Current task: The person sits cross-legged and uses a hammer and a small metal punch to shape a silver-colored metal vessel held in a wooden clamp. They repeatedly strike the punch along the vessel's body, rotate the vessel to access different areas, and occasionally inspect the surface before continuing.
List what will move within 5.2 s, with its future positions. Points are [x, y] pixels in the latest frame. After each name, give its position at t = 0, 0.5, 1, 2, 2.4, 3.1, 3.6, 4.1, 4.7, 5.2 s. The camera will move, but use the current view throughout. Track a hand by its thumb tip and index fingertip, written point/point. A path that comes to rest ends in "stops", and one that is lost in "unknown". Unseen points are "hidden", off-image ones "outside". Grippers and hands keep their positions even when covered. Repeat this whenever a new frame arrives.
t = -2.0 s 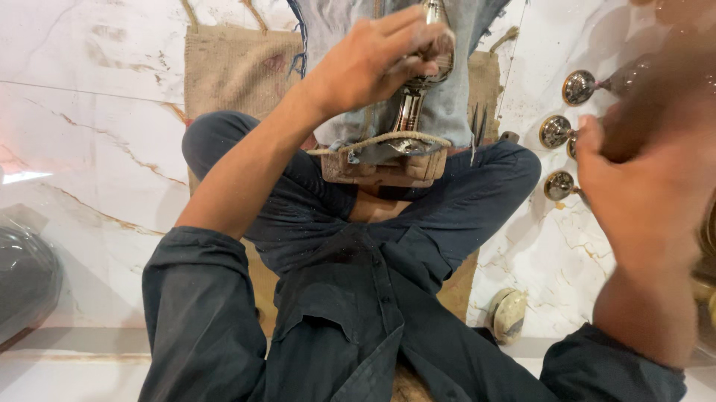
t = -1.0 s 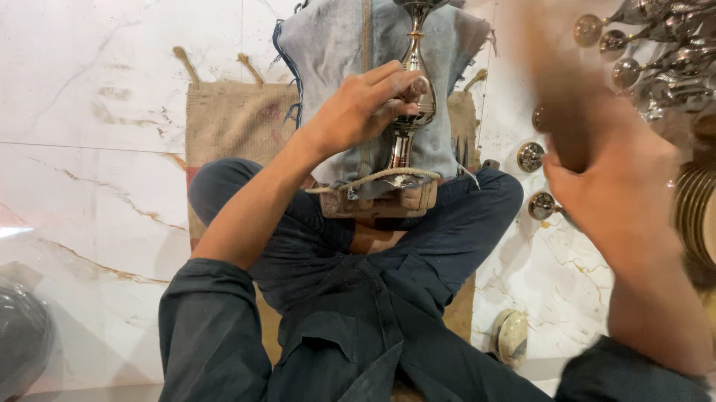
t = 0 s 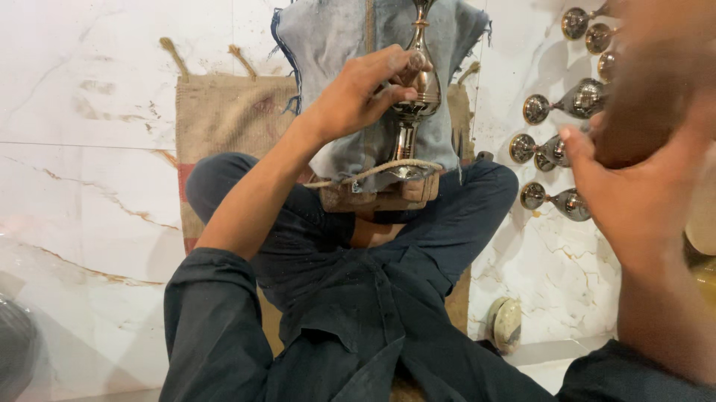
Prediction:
wooden hammer stick: [649, 100] [492, 71] [521, 157] [449, 279] [439, 243] [641, 139] [571, 127] [610, 117] [581, 99] [581, 112]
small metal punch: [412, 65] [386, 85] [270, 55] [234, 82] [322, 45] [447, 67] [434, 80] [438, 62] [426, 77] [431, 60]
left hand: [412, 94]/[423, 65] [402, 103]/[394, 82] [293, 60]/[275, 45] [254, 70]/[226, 55] [352, 63]/[339, 27] [429, 93]/[459, 50] [423, 101]/[442, 72] [424, 88]/[446, 47] [423, 98]/[434, 74] [424, 91]/[443, 49]
right hand: [576, 150]/[657, 84] [551, 131]/[523, 54] [496, 203]/[541, 162] [405, 167]/[408, 159] [418, 237]/[446, 205] [521, 152]/[595, 119] [530, 154]/[576, 96] [526, 155]/[608, 113] [546, 143]/[579, 93] [541, 151]/[610, 107]

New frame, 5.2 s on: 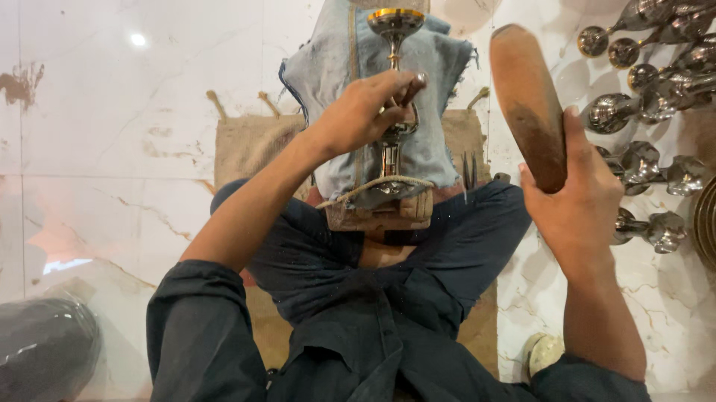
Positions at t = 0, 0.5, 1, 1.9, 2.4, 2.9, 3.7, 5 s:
wooden hammer stick: [535, 123] [504, 126] [506, 128] [448, 101] [520, 103] [456, 130] [584, 120] [543, 109]
small metal punch: [411, 90] [406, 105] [380, 89] [397, 106] [340, 71] [405, 45] [434, 99] [425, 96]
left hand: [408, 117]/[419, 80] [402, 124]/[413, 96] [399, 115]/[399, 91] [401, 122]/[399, 100] [377, 76]/[364, 61] [425, 68]/[418, 29] [419, 119]/[445, 86] [415, 118]/[431, 86]
right hand: [529, 166]/[583, 117] [532, 144]/[535, 87] [549, 170]/[542, 109] [534, 129]/[496, 54] [492, 158]/[531, 98] [437, 158]/[458, 114] [512, 151]/[532, 142] [525, 132]/[552, 106]

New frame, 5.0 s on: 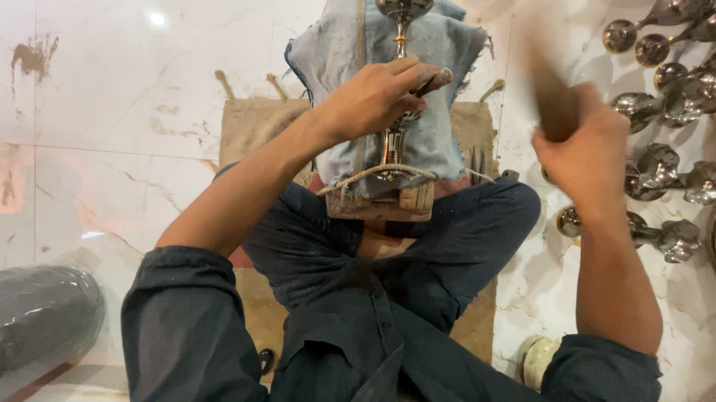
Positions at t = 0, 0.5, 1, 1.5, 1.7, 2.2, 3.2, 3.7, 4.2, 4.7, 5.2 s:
silver metal vase: [398, 118] [398, 118] [398, 118] [398, 118] [398, 118] [398, 118] [398, 118] [398, 118] [398, 118] [396, 100] [392, 115]
wooden hammer stick: [554, 100] [568, 90] [627, 113] [573, 81] [544, 87] [600, 97] [573, 65] [507, 45] [529, 71] [490, 113] [502, 181]
small metal punch: [432, 84] [423, 95] [431, 82] [414, 93] [413, 96] [414, 80] [404, 74] [393, 94] [301, 50] [423, 49] [325, 59]
left hand: [421, 106]/[439, 72] [416, 114]/[423, 88] [421, 106]/[442, 69] [412, 109]/[419, 86] [409, 112]/[414, 90] [411, 104]/[424, 68] [405, 101]/[409, 73] [401, 110]/[399, 96] [337, 56]/[326, 49] [427, 40]/[423, 20] [349, 68]/[338, 46]
right hand: [536, 127]/[566, 100] [547, 129]/[574, 109] [553, 127]/[593, 104] [557, 113]/[585, 87] [563, 114]/[580, 94] [558, 103]/[596, 75] [561, 117]/[606, 86] [541, 93]/[553, 58] [509, 129]/[529, 92] [453, 151]/[473, 114] [474, 207]/[513, 167]

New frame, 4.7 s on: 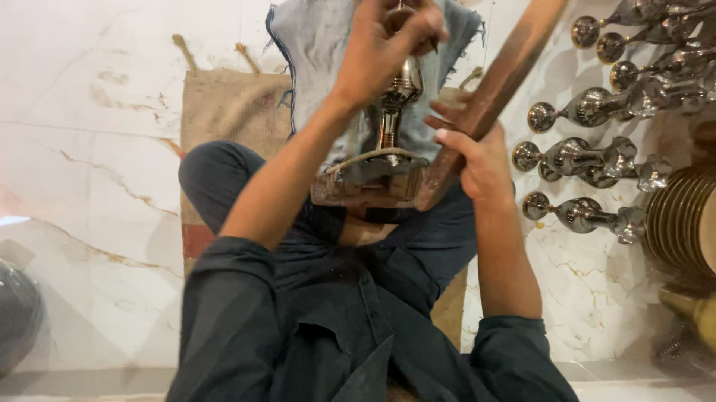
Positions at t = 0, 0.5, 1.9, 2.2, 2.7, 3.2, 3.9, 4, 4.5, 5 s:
silver metal vase: [401, 80] [411, 97] [411, 97] [411, 97] [411, 97] [411, 97] [411, 97] [411, 97] [406, 79] [400, 85]
wooden hammer stick: [488, 100] [486, 168] [593, 146] [543, 103] [529, 130] [454, 199] [431, 225] [433, 225] [456, 278] [456, 278]
small metal punch: [425, 28] [314, 29] [445, 69] [431, 64] [417, 92] [299, 39] [347, 56] [350, 37] [356, 161] [361, 140]
rope loop: [371, 154] [371, 154] [371, 154] [371, 154] [371, 154] [371, 154] [371, 154] [371, 154] [382, 151] [388, 186]
left hand: [431, 18]/outside [341, 42]/[329, 15] [425, 91]/[460, 56] [420, 88]/[445, 53] [409, 102]/[419, 75] [320, 47]/[308, 30] [373, 81]/[358, 44] [370, 59]/[357, 28] [370, 166]/[361, 149] [356, 192]/[374, 175]
right hand: [444, 138]/[463, 100] [454, 193]/[493, 155] [530, 147]/[606, 118] [525, 141]/[565, 95] [522, 158]/[551, 114] [429, 229]/[466, 191] [424, 258]/[434, 224] [425, 252]/[438, 220] [405, 175]/[410, 160] [409, 180]/[407, 159]

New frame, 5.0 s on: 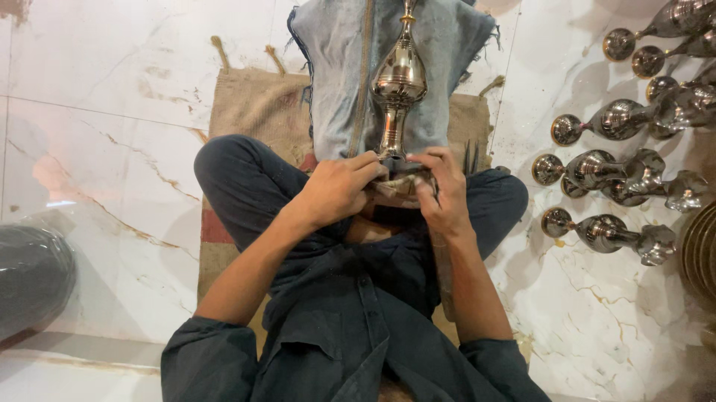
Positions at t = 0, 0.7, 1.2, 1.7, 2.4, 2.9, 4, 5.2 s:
silver metal vase: [399, 76] [468, 192] [416, 199] [397, 192] [397, 184] stops
wooden hammer stick: [443, 274] [443, 274] [443, 274] [443, 274] [447, 243] [535, 149] [604, 131] [558, 93]
small metal punch: [370, 136] [379, 110] [368, 85] [356, 56] [463, 101] [463, 107] [456, 94] [436, 78]
rope loop: [394, 182] [410, 136] [408, 139] [389, 139] stops
left hand: [362, 186]/[380, 171] [385, 118]/[381, 113] [387, 145]/[385, 129] [357, 80]/[366, 57] [443, 118]/[476, 88] [441, 123]/[465, 101] [435, 112]/[463, 86] [423, 103]/[439, 75]
right hand: [415, 178]/[413, 156] [537, 270]/[534, 265] [438, 263]/[434, 259] [391, 284]/[401, 269] [440, 266]/[460, 227] [505, 177]/[556, 151] [528, 157]/[586, 129] [531, 137]/[563, 84]

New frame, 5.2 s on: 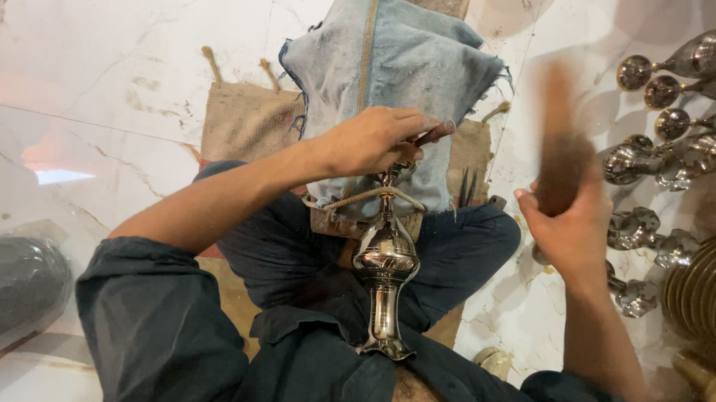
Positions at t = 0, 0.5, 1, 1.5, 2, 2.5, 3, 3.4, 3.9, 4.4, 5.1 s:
wooden hammer stick: [559, 162] [521, 170] [532, 126] [501, 150] [494, 120] [492, 151] [479, 173] [447, 233] [460, 233] [582, 216] [532, 189]
small metal punch: [434, 134] [409, 141] [413, 132] [387, 139] [382, 128] [351, 144] [325, 158] [345, 174] [421, 147] [458, 166] [435, 158]
left hand: [419, 159]/[437, 131] [411, 160]/[421, 136] [406, 155]/[422, 126] [395, 154]/[394, 135] [391, 151]/[390, 131] [379, 159]/[374, 146] [357, 167]/[345, 154] [365, 182]/[349, 160] [420, 169]/[431, 131] [431, 182]/[463, 160] [426, 179]/[452, 156]
right hand: [528, 195]/[565, 151] [547, 202]/[542, 151] [546, 182]/[549, 123] [538, 173]/[496, 129] [532, 159]/[510, 93] [497, 157]/[441, 110] [456, 221]/[474, 171] [419, 270]/[423, 216] [426, 259]/[450, 228] [504, 219]/[540, 205] [526, 212]/[551, 198]

